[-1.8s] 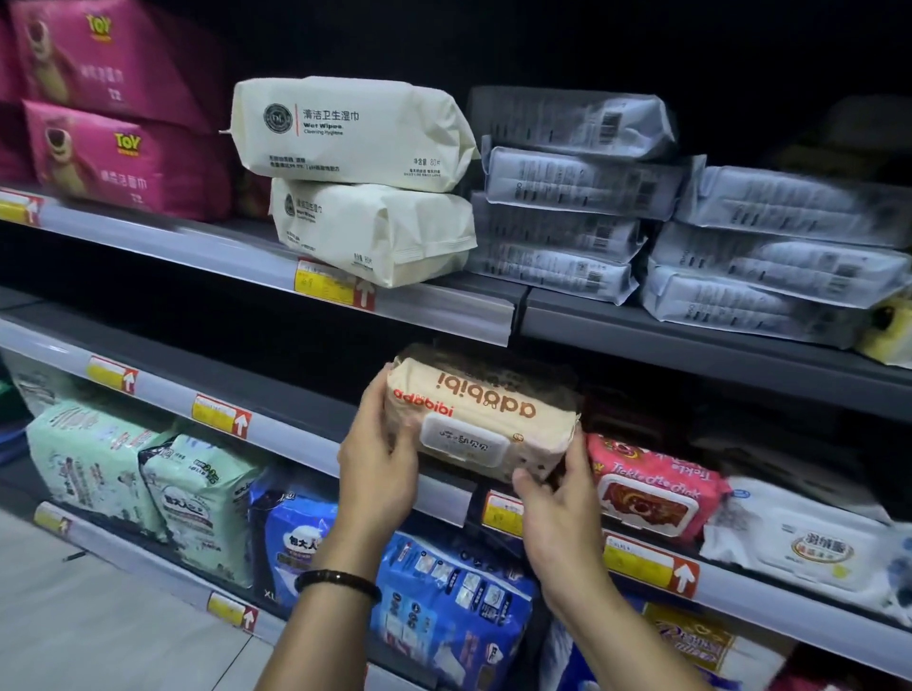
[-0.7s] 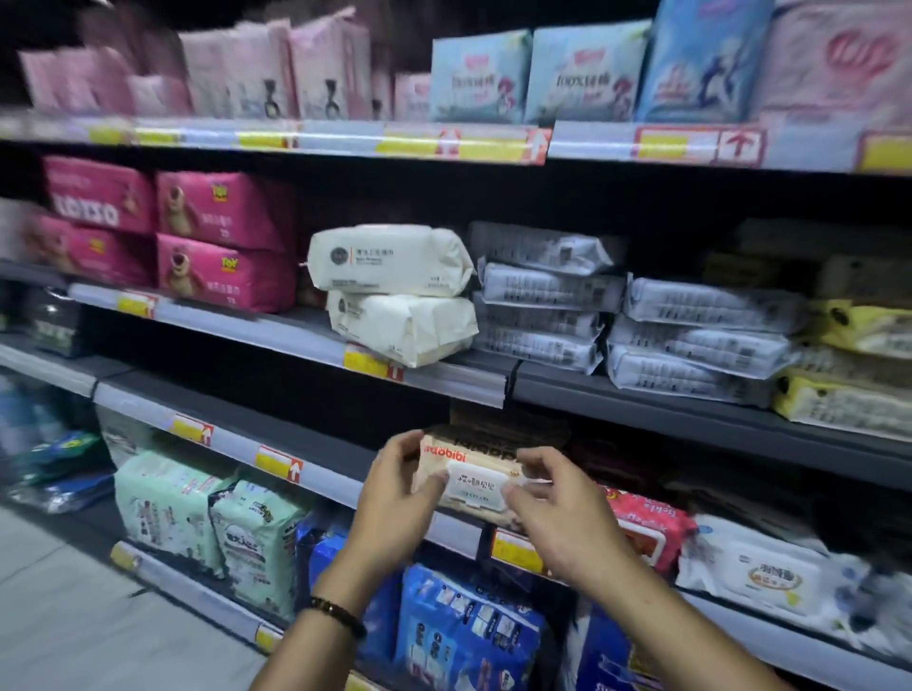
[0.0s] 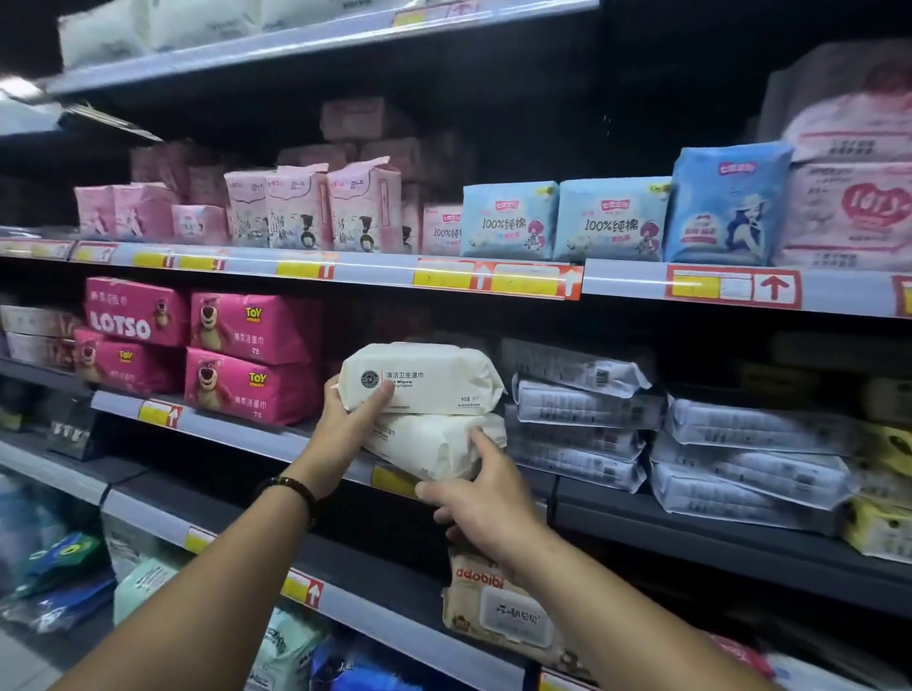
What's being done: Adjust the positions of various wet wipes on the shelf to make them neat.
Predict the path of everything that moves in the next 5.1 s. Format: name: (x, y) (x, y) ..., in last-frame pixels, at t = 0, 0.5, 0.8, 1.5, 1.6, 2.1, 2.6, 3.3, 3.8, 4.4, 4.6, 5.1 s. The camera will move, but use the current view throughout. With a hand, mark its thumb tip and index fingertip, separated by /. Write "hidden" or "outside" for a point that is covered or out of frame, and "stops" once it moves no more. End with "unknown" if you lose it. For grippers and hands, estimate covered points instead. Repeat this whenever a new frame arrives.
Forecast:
white wet wipes pack: (422, 379) (395, 374) (420, 380) stops
white wet wipes pack: (432, 443) (403, 435) (425, 442) stops
left hand: (397, 382)/(364, 373) (364, 378)/(351, 377) (389, 382)/(388, 380) (385, 389)/(386, 381) (386, 384)/(383, 365) (452, 374)/(418, 342) (446, 383)/(413, 350) (581, 453)/(568, 393) (586, 448)/(546, 386) (632, 468)/(630, 376) (629, 472)/(619, 383) (620, 466)/(619, 385)
right hand: (407, 488)/(464, 418) (415, 460)/(431, 424) (439, 461)/(458, 428) (435, 463)/(464, 404) (430, 461)/(461, 402) (436, 475)/(471, 401) (533, 476)/(546, 415) (617, 475)/(652, 409) (611, 478)/(643, 402) (624, 455)/(645, 389) (620, 457)/(634, 386) (665, 485)/(657, 419)

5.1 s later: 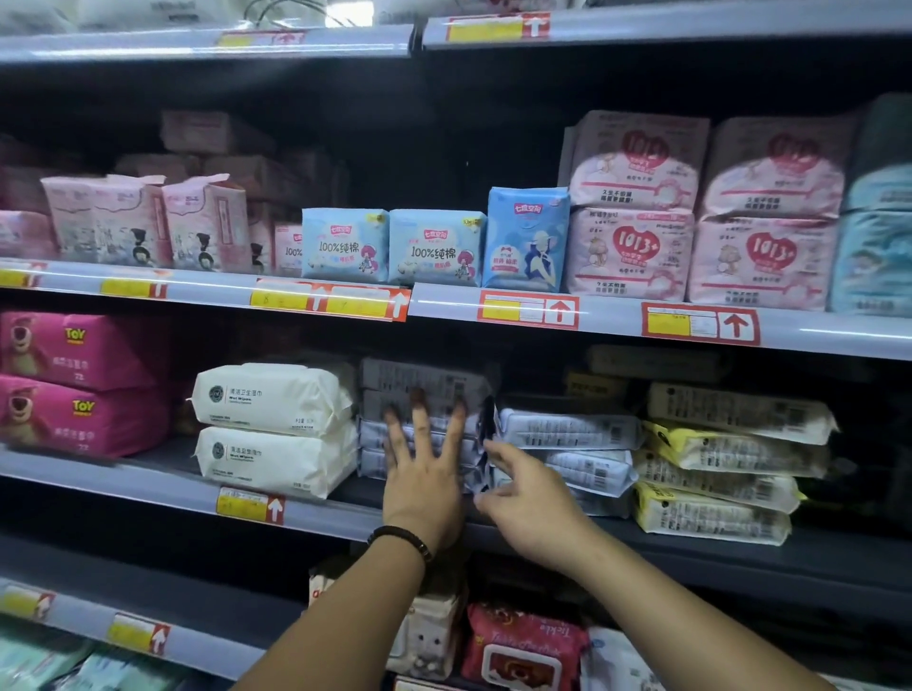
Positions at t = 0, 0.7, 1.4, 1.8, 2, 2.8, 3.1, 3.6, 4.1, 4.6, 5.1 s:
grey-blue wipes pack: (577, 467) (577, 467) (567, 465) (562, 465) (559, 464) (555, 461) (554, 459) (557, 459) (562, 462) stops
grey-blue wipes pack: (591, 500) (549, 495) (550, 495) (544, 492) (545, 493) (545, 492) (545, 490) (548, 490) (553, 494) stops
left hand: (463, 474)/(452, 400) (586, 562)/(544, 488) (603, 558)/(599, 472) (599, 556)/(594, 468) (587, 544)/(570, 465) (594, 534)/(589, 455) (611, 538)/(604, 463) (592, 554)/(601, 475) (604, 558)/(595, 484) (745, 615)/(719, 513) (730, 612)/(703, 508)
right hand: (483, 491)/(485, 429) (591, 527)/(614, 459) (593, 534)/(603, 499) (588, 514)/(614, 470) (588, 514)/(620, 461) (580, 487)/(610, 437) (579, 493)/(597, 450) (575, 526)/(606, 469) (598, 533)/(608, 490) (767, 490)/(775, 514) (782, 488)/(783, 504)

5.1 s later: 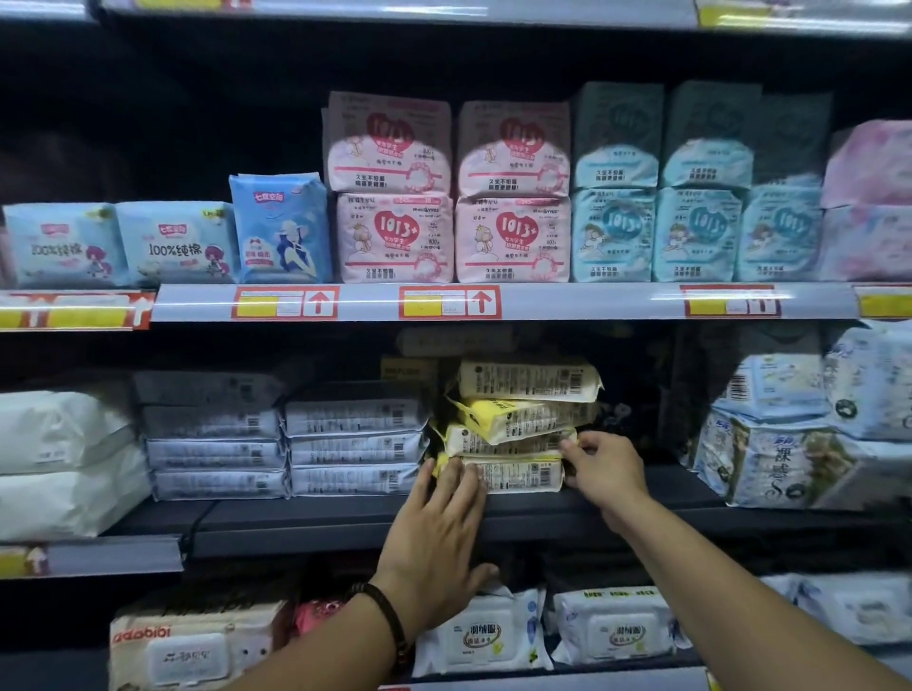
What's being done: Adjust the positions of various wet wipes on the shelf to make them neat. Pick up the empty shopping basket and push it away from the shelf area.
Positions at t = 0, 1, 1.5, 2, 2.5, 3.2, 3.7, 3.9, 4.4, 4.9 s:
yellow wipes pack: (529, 380) (499, 382) (505, 379) (496, 378) (484, 376) (480, 378) (480, 373) (480, 373) (480, 373) hidden
yellow wipes pack: (527, 419) (505, 416) (504, 415) (499, 415) (486, 412) (480, 410) (482, 407) (482, 407) (482, 407) hidden
yellow wipes pack: (509, 445) (490, 446) (491, 445) (491, 446) (487, 443) (481, 440) (482, 439) (482, 439) (482, 439) hidden
yellow wipes pack: (503, 474) (487, 476) (488, 476) (488, 476) (486, 474) (481, 472) (481, 469) (481, 469) (481, 469) hidden
left hand: (503, 559)/(487, 470) (509, 529)/(509, 443) (495, 516)/(496, 442) (521, 492)/(522, 408) (511, 442)/(528, 382) (525, 433)/(519, 382) (510, 497)/(525, 429) outside outside outside
right hand: (561, 439)/(558, 453) (519, 398)/(559, 410) (576, 393)/(565, 401) (557, 387)/(553, 394) (565, 391)/(535, 407) (551, 360)/(520, 387) (554, 431)/(544, 436) (550, 644)/(548, 655) unknown

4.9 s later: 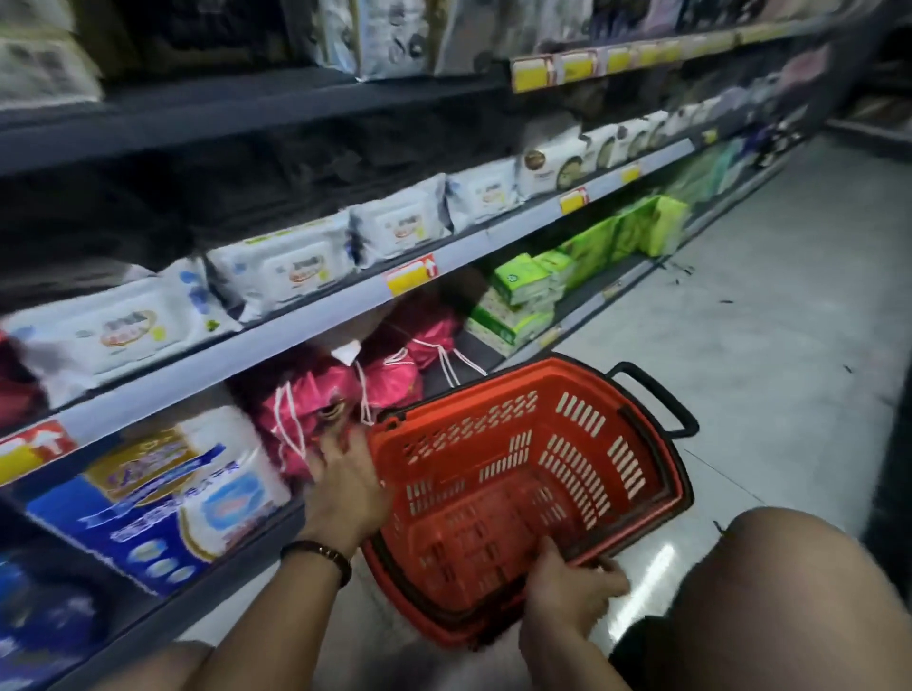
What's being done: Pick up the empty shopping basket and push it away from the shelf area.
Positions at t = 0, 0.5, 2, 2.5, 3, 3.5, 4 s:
red shopping basket: (520, 496) (609, 419) (859, 247) (882, 209) (897, 186) (911, 168) (909, 165)
left hand: (397, 485)/(360, 428) (518, 379)/(519, 354) (799, 250)/(778, 244) (824, 211)/(812, 210) (860, 182)/(837, 182) (871, 168)/(853, 169) (874, 163)/(855, 163)
right hand: (543, 537)/(594, 562) (624, 455)/(708, 461) (884, 284)/outside unknown

